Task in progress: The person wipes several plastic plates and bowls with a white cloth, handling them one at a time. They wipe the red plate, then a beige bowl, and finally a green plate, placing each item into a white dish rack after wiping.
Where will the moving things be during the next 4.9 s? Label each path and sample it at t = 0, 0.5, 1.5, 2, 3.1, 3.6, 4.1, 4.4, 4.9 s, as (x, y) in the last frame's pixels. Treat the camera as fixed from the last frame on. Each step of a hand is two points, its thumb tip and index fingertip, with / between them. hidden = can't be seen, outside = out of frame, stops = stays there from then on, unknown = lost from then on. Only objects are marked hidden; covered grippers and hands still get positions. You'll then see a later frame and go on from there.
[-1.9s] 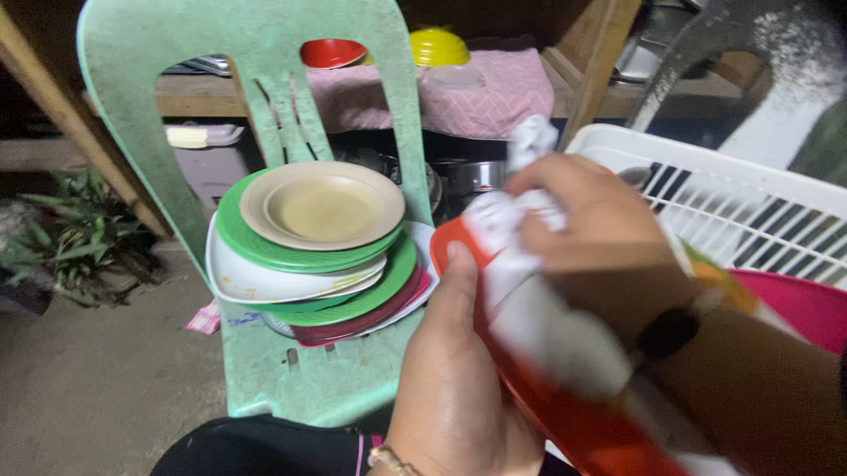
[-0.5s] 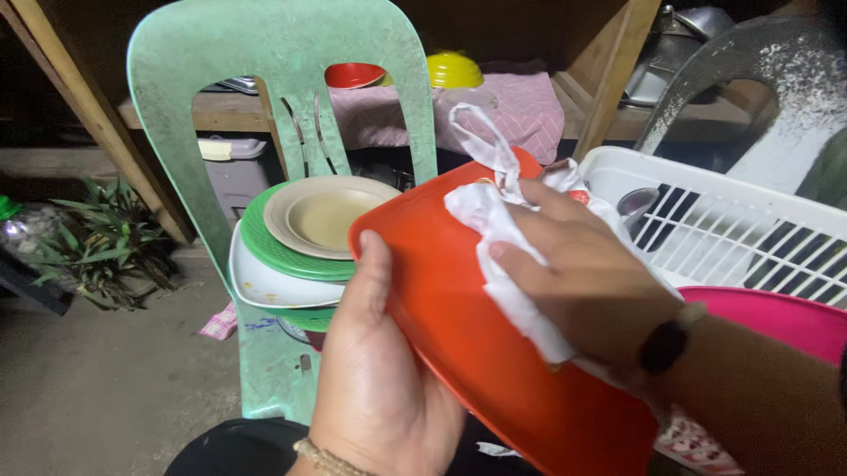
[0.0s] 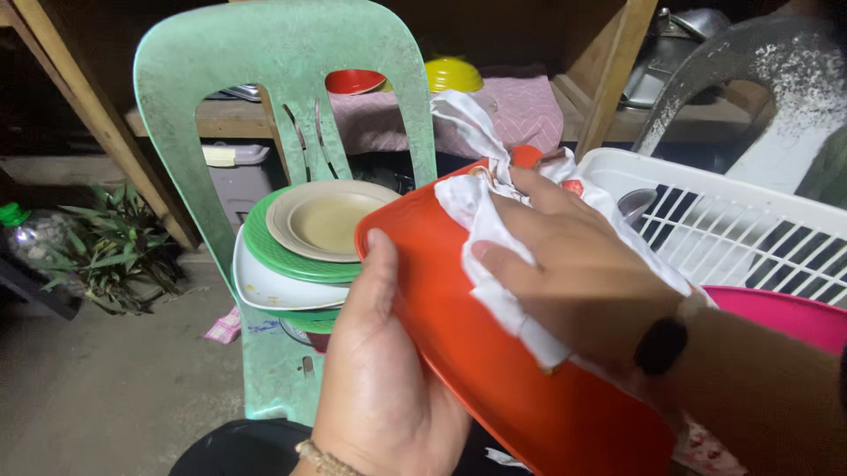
red square plastic plate: (519, 315) (509, 310) (494, 295) (443, 266) (443, 230) (551, 331) (510, 258) (518, 263) (538, 278)
white cloth with straps: (516, 231) (511, 212) (482, 250) (486, 257) (512, 229) (480, 181) (429, 263) (410, 270) (424, 269)
left hand: (374, 238)/(450, 204) (369, 236)/(447, 195) (359, 222)/(441, 192) (300, 236)/(372, 197) (288, 195)/(368, 155) (395, 275)/(454, 242) (369, 173)/(450, 156) (353, 189)/(428, 155) (382, 206)/(462, 161)
right hand: (489, 256)/(473, 210) (484, 254)/(483, 183) (471, 310)/(454, 229) (450, 291)/(434, 215) (478, 293)/(479, 224) (489, 118)/(464, 96) (455, 300)/(453, 209) (428, 301)/(404, 212) (454, 309)/(465, 269)

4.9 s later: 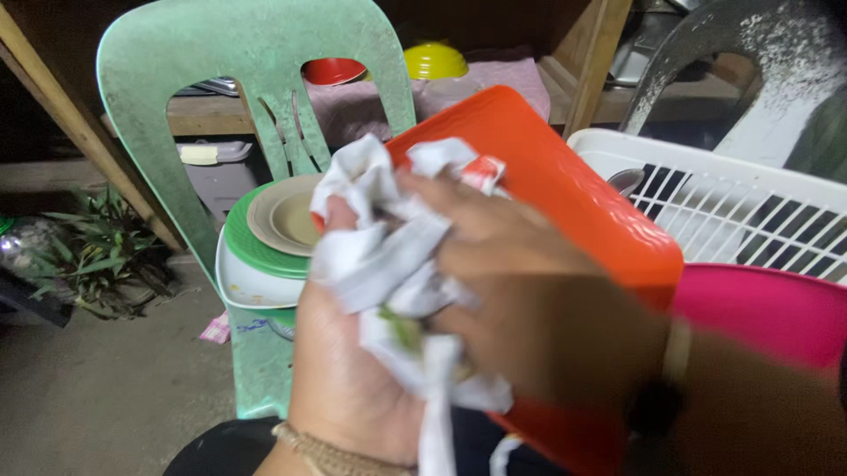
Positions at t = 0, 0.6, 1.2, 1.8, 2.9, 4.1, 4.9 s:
red square plastic plate: (510, 271) (528, 288) (531, 303) (529, 296) (530, 281) (499, 292) (480, 297)
white cloth with straps: (404, 264) (462, 209) (488, 203) (458, 228) (415, 256) (421, 252) (492, 212)
left hand: (347, 202)/(423, 151) (348, 223)/(426, 183) (359, 229)/(435, 183) (363, 213)/(448, 171) (376, 220)/(441, 188) (389, 243)/(426, 209) (347, 262)/(416, 218)
right hand: (435, 304)/(446, 262) (479, 250)/(458, 212) (503, 245)/(490, 224) (500, 257)/(479, 225) (443, 293)/(435, 266) (422, 320)/(434, 279) (486, 255)/(480, 229)

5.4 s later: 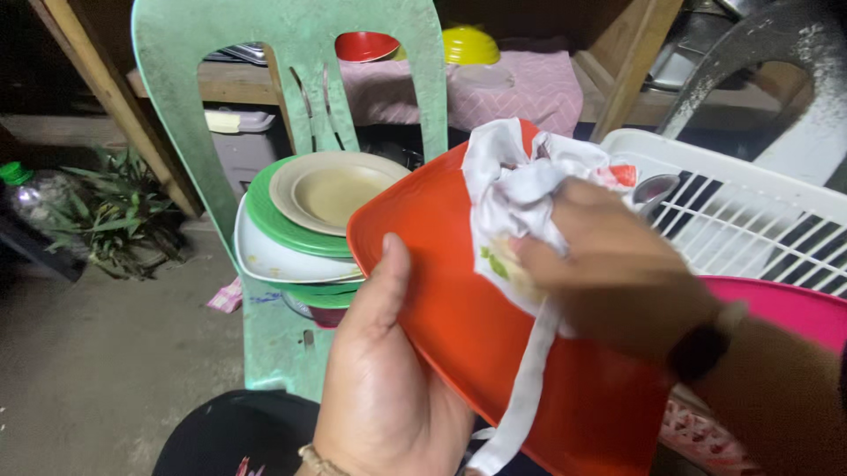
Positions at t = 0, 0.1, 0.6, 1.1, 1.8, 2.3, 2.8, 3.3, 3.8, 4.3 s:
red square plastic plate: (523, 297) (518, 300) (547, 288) (536, 294) (542, 276) (515, 275) (518, 269) (582, 296) (587, 280) (586, 283)
white cloth with straps: (529, 209) (472, 250) (480, 252) (465, 270) (477, 251) (463, 259) (460, 219) (512, 207) (491, 210) (485, 207)
left hand: (385, 256)/(448, 217) (387, 244)/(451, 207) (395, 228)/(474, 189) (383, 223)/(461, 190) (386, 206)/(467, 178) (354, 195)/(437, 170) (323, 195)/(423, 150) (394, 217)/(493, 173) (411, 194)/(491, 159) (394, 184)/(478, 138)
right hand: (488, 272)/(479, 233) (475, 332)/(471, 272) (502, 317)/(514, 278) (450, 339)/(455, 246) (489, 310)/(486, 235) (485, 321)/(471, 226) (465, 281)/(477, 185) (491, 256)/(518, 157) (484, 282)/(485, 210) (465, 279)/(455, 210)

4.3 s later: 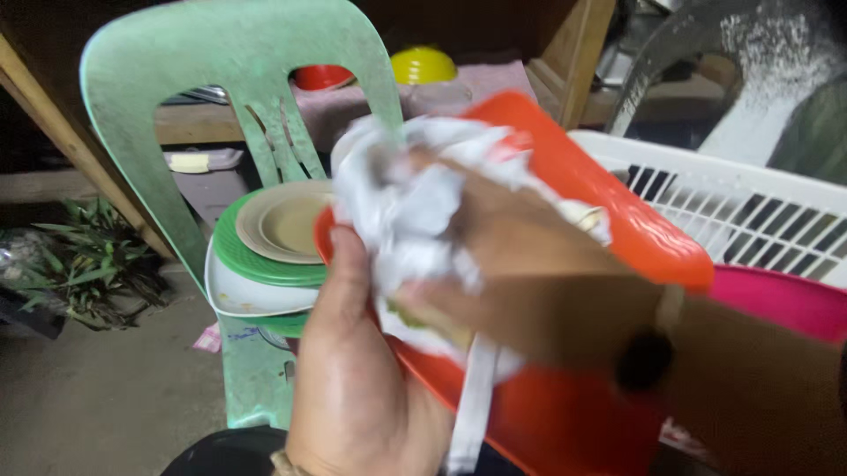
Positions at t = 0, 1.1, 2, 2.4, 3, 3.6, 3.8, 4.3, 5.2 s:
red square plastic plate: (523, 288) (554, 304) (492, 253) (542, 292) (559, 229) (815, 221) outside (808, 338) (830, 346)
white cloth with straps: (430, 225) (439, 253) (570, 224) (467, 230) (508, 243) (775, 420) (762, 441) outside outside
left hand: (331, 215)/(407, 163) (367, 233)/(427, 188) (328, 211)/(415, 174) (371, 230)/(443, 195) (391, 187)/(460, 169) (630, 156)/(635, 193) (718, 194)/(694, 197) (701, 291)/(682, 252) (705, 332)/(676, 240)
right hand: (417, 296)/(403, 230) (420, 338)/(408, 266) (534, 289)/(548, 272) (444, 304)/(437, 220) (493, 323)/(512, 254) outside/(750, 370) outside/(815, 448) outside outside

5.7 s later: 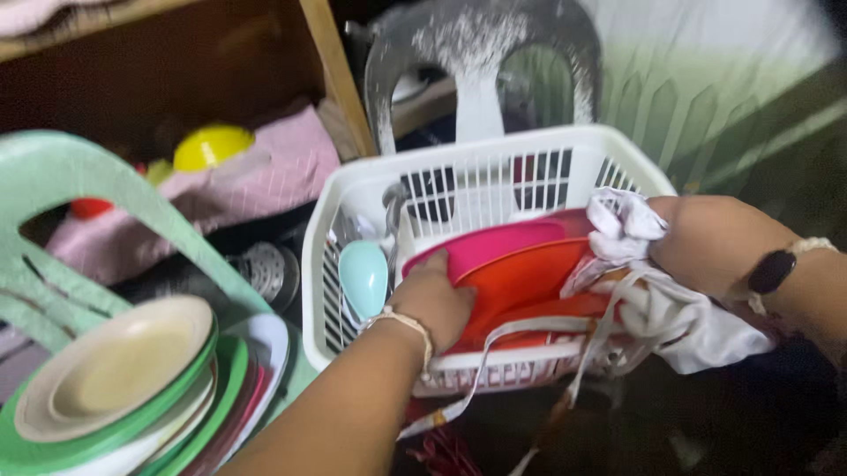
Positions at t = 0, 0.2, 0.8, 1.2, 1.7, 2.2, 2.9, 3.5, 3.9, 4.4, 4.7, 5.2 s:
red square plastic plate: (523, 284) (518, 288) (319, 367) (319, 367) (319, 367) (319, 367) (319, 367) (319, 367) (319, 367) (319, 367) hidden hidden
white cloth with straps: (648, 284) (652, 243) (510, 218) (259, 250) (225, 310) (274, 272) (265, 269) (202, 266) (172, 301) (176, 324) (189, 241) (167, 241)
beige shallow bowl: (116, 368) (116, 368) (116, 368) (116, 368) (116, 368) (129, 359) (145, 358) (221, 307) (235, 301) (176, 300) (203, 314) (289, 315)
left hand: (468, 289)/(435, 251) (465, 278)/(438, 241) (369, 301)/(334, 267) (165, 261)/(254, 241) (147, 362)/(176, 353) (99, 407)/(132, 408) (121, 391)/(129, 376) (174, 364)/(205, 330) (194, 372)/(222, 348) (142, 391)/(154, 329) (150, 415)/(175, 332) (262, 434)/(237, 358)
right hand: (651, 245)/(644, 234) (652, 202)/(647, 201) (501, 163)/(484, 169) (275, 239)/(259, 219) (258, 334)/(227, 285) (290, 293)/(282, 251) (273, 290)/(285, 256) (242, 295)/(205, 268) (213, 343)/(182, 298) (221, 363)/(179, 333) (218, 302)/(191, 239) (158, 293)/(171, 228)

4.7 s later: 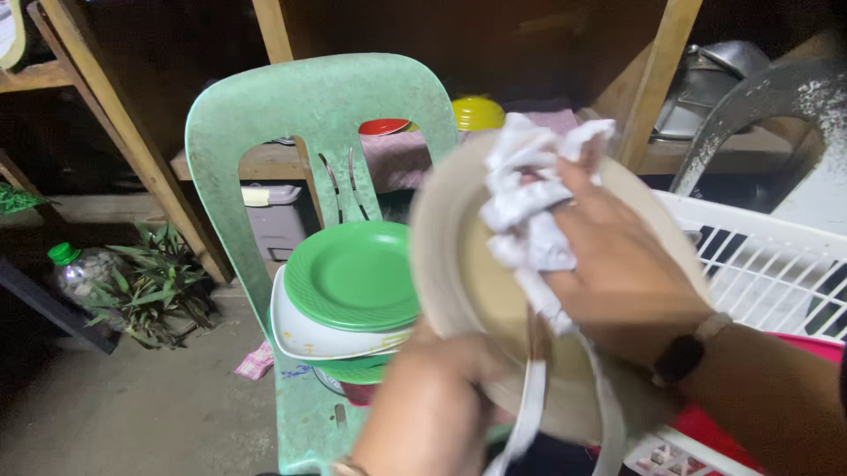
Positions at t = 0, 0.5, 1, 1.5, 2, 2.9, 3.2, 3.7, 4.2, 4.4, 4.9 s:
white cloth with straps: (532, 205) (536, 200) (543, 177) (469, 213) (519, 227) (485, 210) (455, 203) (500, 241) (485, 250) (439, 240) (442, 262)
beige shallow bowl: (559, 284) (629, 328) (618, 339) (647, 422) (638, 395) (585, 365) (576, 341) (477, 274) (453, 265) (529, 280) (502, 271)
left hand: (495, 350)/(509, 282) (544, 418)/(543, 334) (606, 402)/(604, 344) (597, 382)/(605, 361) (625, 403)/(617, 390) (522, 361)/(550, 317) (517, 339)/(545, 293) (429, 276)/(449, 259) (370, 237)/(423, 227) (413, 245)/(464, 225) (398, 252)/(440, 220)
right hand: (530, 270)/(529, 203) (514, 242)/(532, 188) (524, 212)/(557, 150) (471, 231)/(467, 204) (509, 231)/(513, 232) (467, 216)/(469, 192) (460, 236)/(471, 196) (498, 287)/(506, 232) (493, 291)/(491, 242) (437, 292)/(415, 211) (468, 315)/(447, 229)

